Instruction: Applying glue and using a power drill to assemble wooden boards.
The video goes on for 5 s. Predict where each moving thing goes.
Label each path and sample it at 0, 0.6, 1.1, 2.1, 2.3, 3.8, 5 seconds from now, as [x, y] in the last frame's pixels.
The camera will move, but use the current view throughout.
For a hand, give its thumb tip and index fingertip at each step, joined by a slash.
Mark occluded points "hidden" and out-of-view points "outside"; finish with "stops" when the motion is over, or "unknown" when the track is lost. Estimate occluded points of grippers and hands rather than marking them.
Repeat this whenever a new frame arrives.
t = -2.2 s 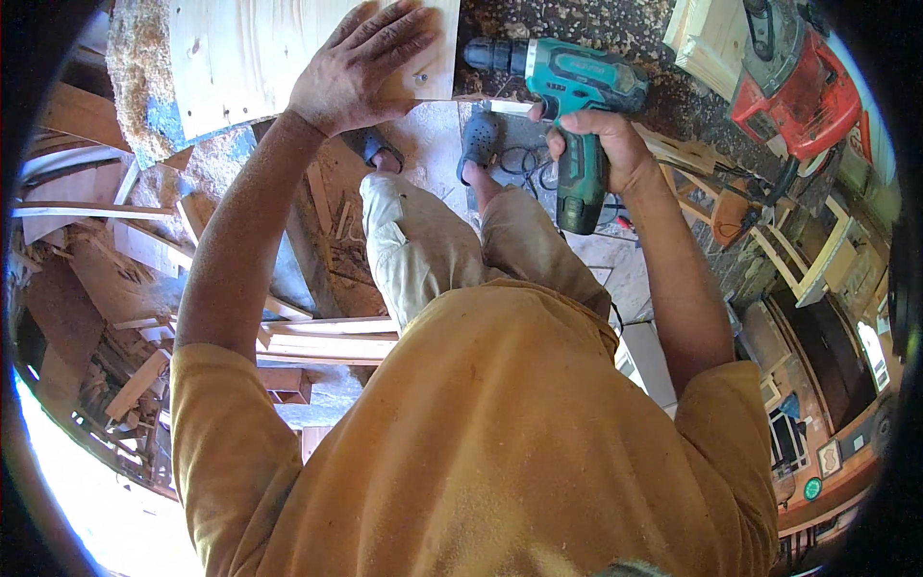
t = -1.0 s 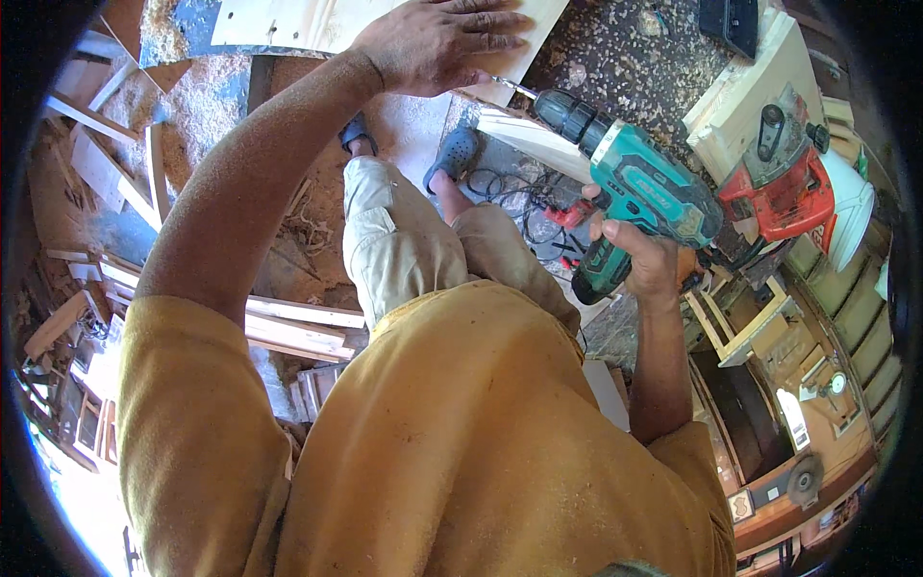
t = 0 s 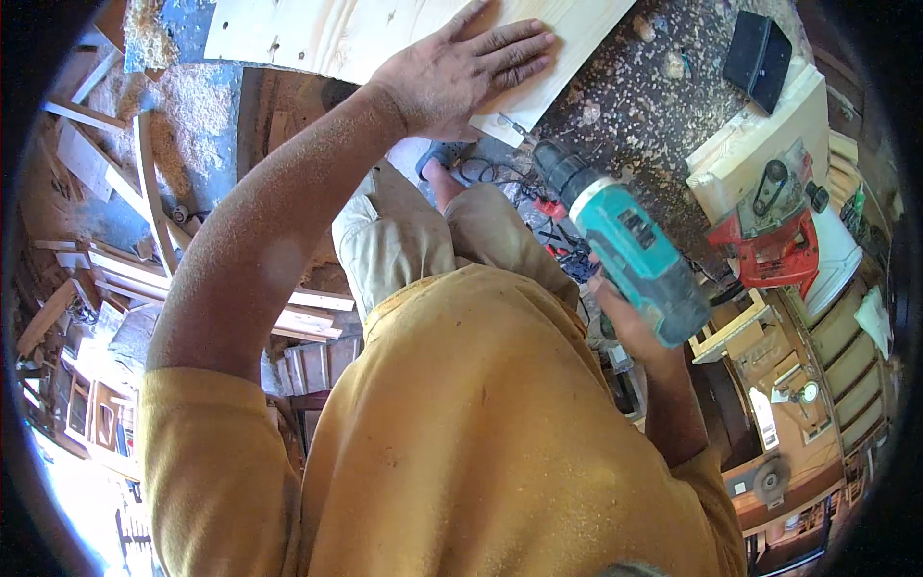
teal cordless drill: [629, 242] [613, 247] [601, 251] [590, 248] [591, 247] [592, 242] [583, 234]
left hand: [491, 129]/[553, 53] [463, 139]/[550, 64] [473, 151]/[548, 67] [473, 145]/[549, 69] [477, 142]/[550, 69] [488, 122]/[549, 74] [492, 123]/[551, 71]
right hand: [598, 280]/[600, 251] [596, 270]/[607, 214] [593, 273]/[609, 213] [598, 267]/[609, 200] [598, 271]/[606, 201] [602, 257]/[601, 194] [608, 246]/[598, 178]

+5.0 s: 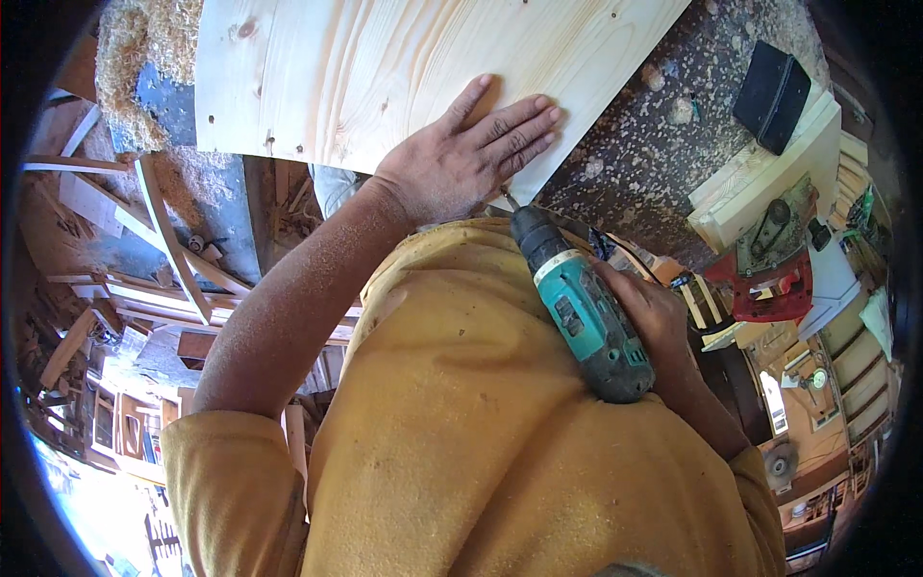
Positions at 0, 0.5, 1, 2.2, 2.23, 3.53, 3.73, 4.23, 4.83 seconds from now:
teal cordless drill: [580, 312] [577, 311] [576, 313] [687, 157] stops
left hand: [500, 185]/[558, 134] [498, 181]/[559, 133] [499, 188]/[555, 136] [404, 158]/[408, 104] [386, 168]/[371, 121] [343, 301]/[333, 287] [334, 298]/[326, 284] [330, 291]/[328, 283] [305, 273]/[306, 261]
right hand: [604, 311]/[599, 254] [601, 311]/[599, 255] [605, 304]/[595, 245] [711, 148]/[709, 143] [744, 143]/[742, 133] [768, 82]/[762, 77] [799, 95]/[794, 94] [752, 84]/[745, 77] [762, 109]/[761, 103]

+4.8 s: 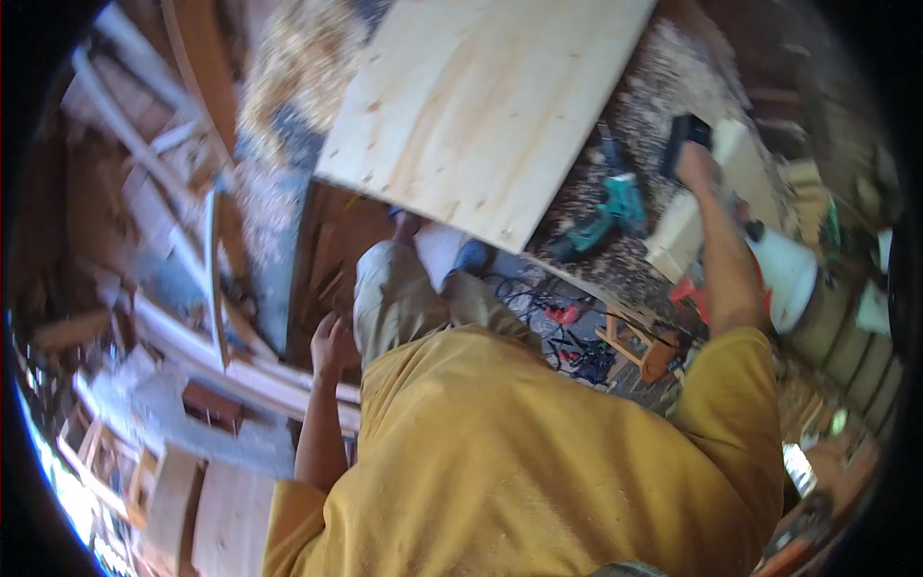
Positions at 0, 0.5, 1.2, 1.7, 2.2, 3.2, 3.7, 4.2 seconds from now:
small metal screw: hidden hidden hidden hidden hidden [545, 273] [466, 314] [448, 309]
left hand: [341, 324]/[341, 319] [321, 323]/[319, 317] [315, 314]/[313, 308] [321, 317]/[321, 311] [324, 314]/[322, 307] [500, 293]/[499, 265] [470, 320]/[472, 318] [441, 309]/[440, 305]
right hand: [685, 160]/[685, 156] [684, 161]/[682, 153] [675, 129]/[677, 119] [678, 133]/[678, 131] [677, 138]/[676, 128] [569, 268]/[558, 271] [587, 208]/[586, 210] [628, 195]/[617, 196]

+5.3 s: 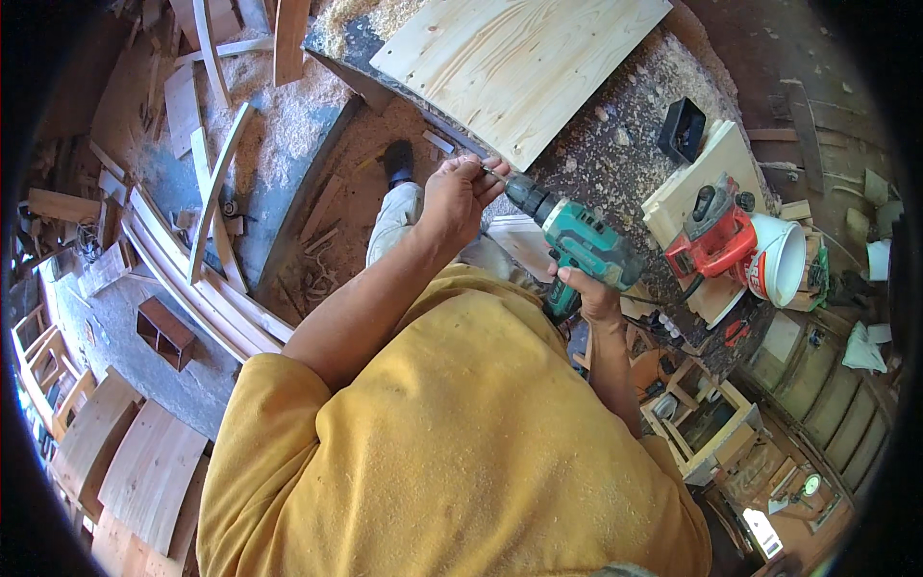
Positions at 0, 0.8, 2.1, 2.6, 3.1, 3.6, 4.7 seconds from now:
teal cordless drill: [584, 242] [539, 161] [537, 141] [537, 144] [529, 139] [521, 134] [536, 178]
small metal screw: [483, 167] [478, 129] [479, 129] [479, 128] [478, 128] [458, 99] [479, 142]
left hand: [473, 155]/[482, 157] [475, 124]/[483, 130] [473, 123]/[486, 123] [474, 123]/[486, 123] [474, 123]/[487, 124] [396, 93]/[377, 85] [441, 73]/[431, 30]
right hand: [565, 270]/[561, 243] [527, 189]/[532, 176] [536, 176]/[535, 144] [536, 177]/[536, 136] [529, 173]/[531, 126] [525, 166]/[524, 119] [519, 217]/[540, 180]

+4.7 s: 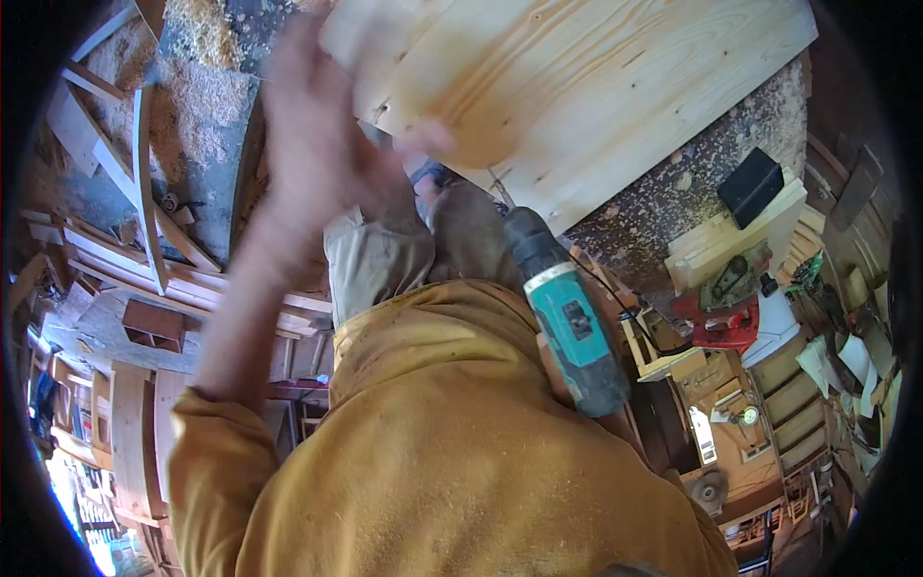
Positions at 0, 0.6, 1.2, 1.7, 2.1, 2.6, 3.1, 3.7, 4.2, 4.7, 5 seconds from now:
teal cordless drill: [571, 320] [563, 344] [553, 360] [553, 354] [553, 365] [554, 353] [551, 349] [555, 363] [554, 351] [551, 366] [553, 355]
small metal screw: [493, 175] [492, 162] [485, 169] [489, 160] [485, 172] [489, 159] [484, 158] [483, 173] [484, 163] [478, 180] [481, 167]
left hand: [448, 150]/[420, 42] [429, 58]/outside [401, 70]/outside unknown
right hand: [539, 327]/[573, 289] [556, 328]/[568, 291] [546, 341]/[552, 307] [541, 339]/[560, 300] [539, 343]/[548, 306] [541, 337]/[560, 291] [537, 337]/[558, 291] [535, 346]/[551, 305] [536, 340]/[554, 293] [548, 324]/[557, 294] [540, 333]/[559, 290]

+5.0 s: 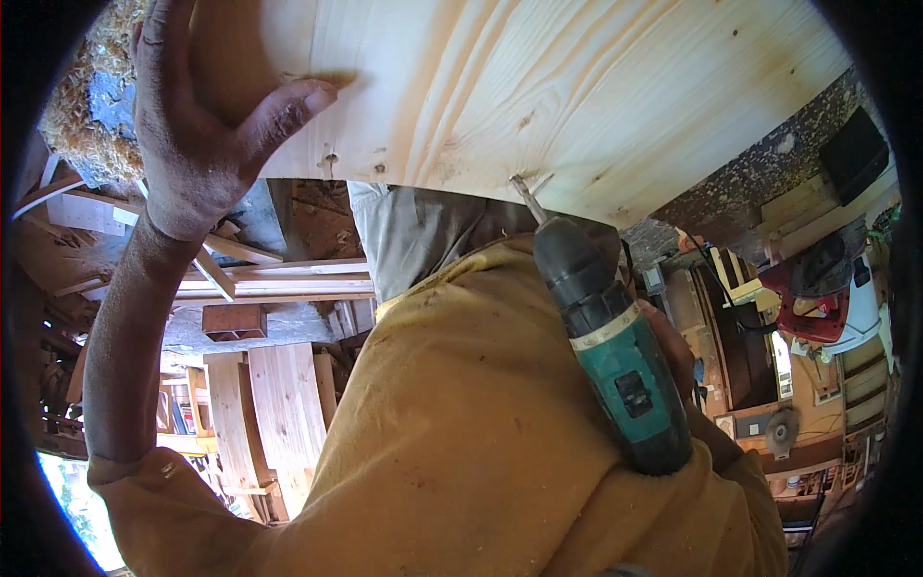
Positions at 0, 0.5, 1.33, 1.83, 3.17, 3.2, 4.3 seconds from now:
teal cordless drill: [623, 374] [628, 374] [635, 365] [651, 327] [653, 365] stops
small metal screw: [516, 180] [521, 179] [521, 181] [497, 200] [519, 183] [517, 180] [509, 181]
right hand: [612, 344]/[635, 294] [611, 342]/[623, 295] [627, 345]/[634, 293] [634, 344]/[670, 275] [616, 354]/[650, 320] [614, 355]/[659, 315] [617, 371]/[665, 316]

